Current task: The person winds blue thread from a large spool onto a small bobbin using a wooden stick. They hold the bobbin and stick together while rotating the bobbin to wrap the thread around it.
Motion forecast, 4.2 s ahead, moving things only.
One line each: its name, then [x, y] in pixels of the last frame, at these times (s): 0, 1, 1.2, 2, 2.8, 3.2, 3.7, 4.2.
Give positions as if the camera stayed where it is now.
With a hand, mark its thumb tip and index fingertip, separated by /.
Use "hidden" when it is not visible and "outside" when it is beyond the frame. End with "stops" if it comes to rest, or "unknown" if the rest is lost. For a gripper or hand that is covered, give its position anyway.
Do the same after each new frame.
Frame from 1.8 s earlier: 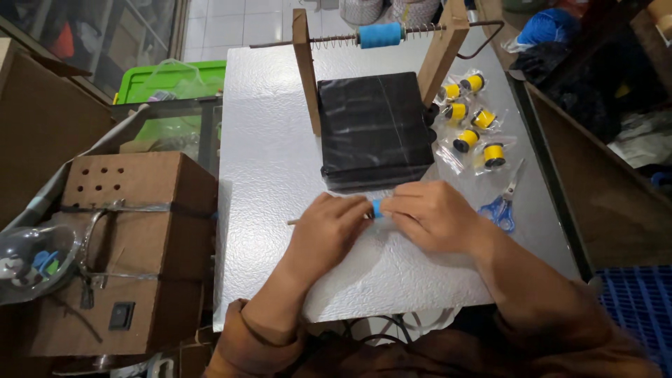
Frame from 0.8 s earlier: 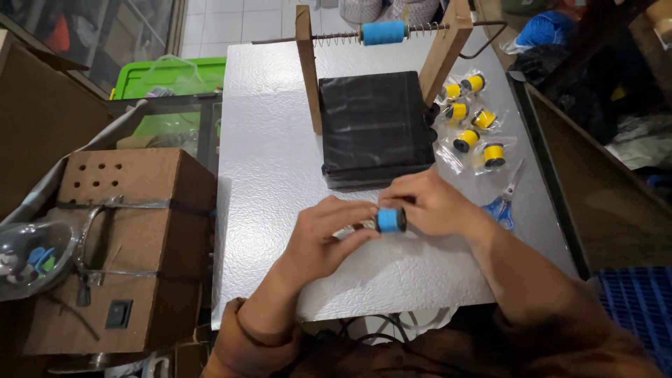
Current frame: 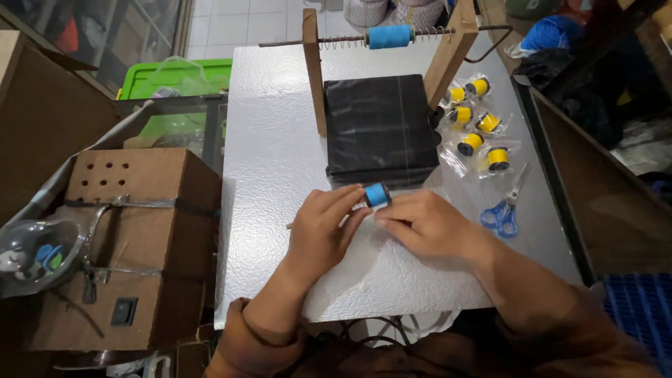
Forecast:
small blue thread bobbin on a stick: [375, 195] [398, 236] [383, 211] [377, 203] [390, 226] [391, 230] [387, 223] [387, 225]
left hand: [368, 211]/[366, 194] [385, 244]/[392, 230] [375, 224]/[376, 204] [368, 219]/[370, 201] [380, 237]/[384, 217] stops
right hand: [380, 220]/[372, 223] [392, 200]/[382, 205] [391, 213]/[395, 219] [386, 222]/[382, 230] [390, 200]/[383, 207] [392, 203]/[387, 211] [395, 206]/[389, 212] [391, 215]/[394, 224]

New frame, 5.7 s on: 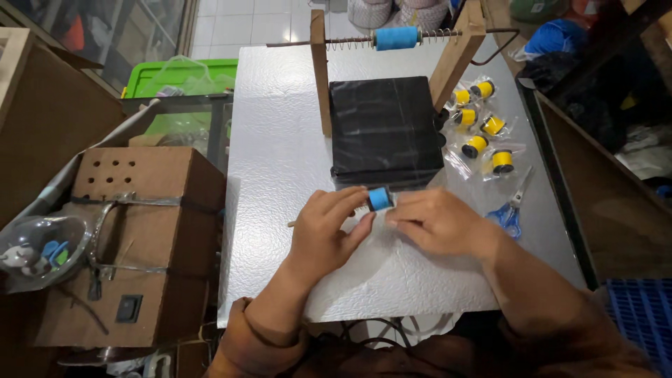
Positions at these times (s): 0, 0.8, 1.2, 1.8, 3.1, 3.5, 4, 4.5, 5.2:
small blue thread bobbin on a stick: [379, 198] [401, 247] [379, 206] [395, 238] [369, 194] [392, 224] [396, 234] [396, 235] [368, 194]
left hand: [373, 215]/[370, 196] [389, 257]/[395, 241] [373, 222]/[373, 204] [384, 249]/[388, 232] [364, 211]/[360, 192] [382, 238]/[384, 216] [386, 247]/[389, 226] [385, 248]/[390, 229] [364, 207]/[361, 191]
right hand: [392, 219]/[395, 231] [396, 209]/[395, 218] [390, 224]/[396, 234] [400, 206]/[395, 211] [390, 216]/[391, 225] [396, 213]/[395, 221] [394, 210]/[400, 221] [390, 213]/[396, 225] [390, 215]/[392, 225]

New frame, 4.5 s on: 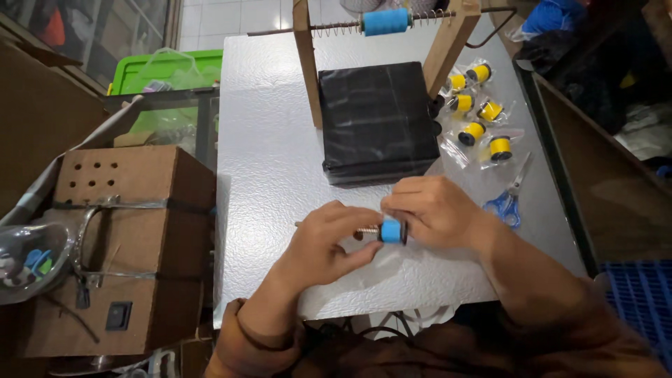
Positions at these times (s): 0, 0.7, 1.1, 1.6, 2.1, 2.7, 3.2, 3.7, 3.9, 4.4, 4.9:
small blue thread bobbin on a stick: [391, 231] [361, 188] [373, 202] [388, 224] [393, 229] [378, 209] [388, 232] [390, 234] [366, 192] [368, 195] [367, 189]
left hand: [381, 244]/[385, 225] [357, 202]/[354, 186] [368, 219]/[363, 197] [378, 237]/[380, 216] [387, 243]/[387, 221] [372, 226]/[369, 201] [384, 247]/[381, 222] [382, 249]/[384, 223] [362, 209]/[359, 190] [364, 212]/[361, 193] [361, 205]/[355, 185]

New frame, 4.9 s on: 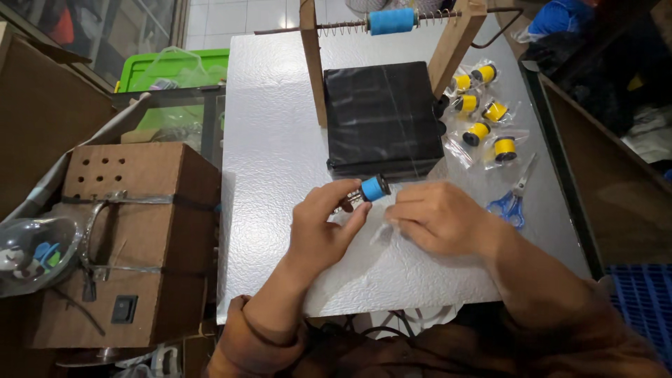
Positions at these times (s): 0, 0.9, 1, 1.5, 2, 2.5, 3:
small blue thread bobbin on a stick: [373, 189] [386, 219] [374, 197] [375, 195] [374, 196] [387, 219] [384, 214]
left hand: [367, 204]/[361, 185] [381, 231]/[378, 208] [370, 212]/[365, 189] [369, 210]/[364, 191] [368, 212]/[362, 191] [382, 233]/[379, 210] [377, 227]/[373, 205]
right hand: [388, 216]/[397, 227] [398, 205]/[395, 213] [391, 213]/[396, 226] [390, 212]/[393, 222] [391, 210]/[399, 225] [393, 210]/[397, 221] [394, 205]/[404, 219]

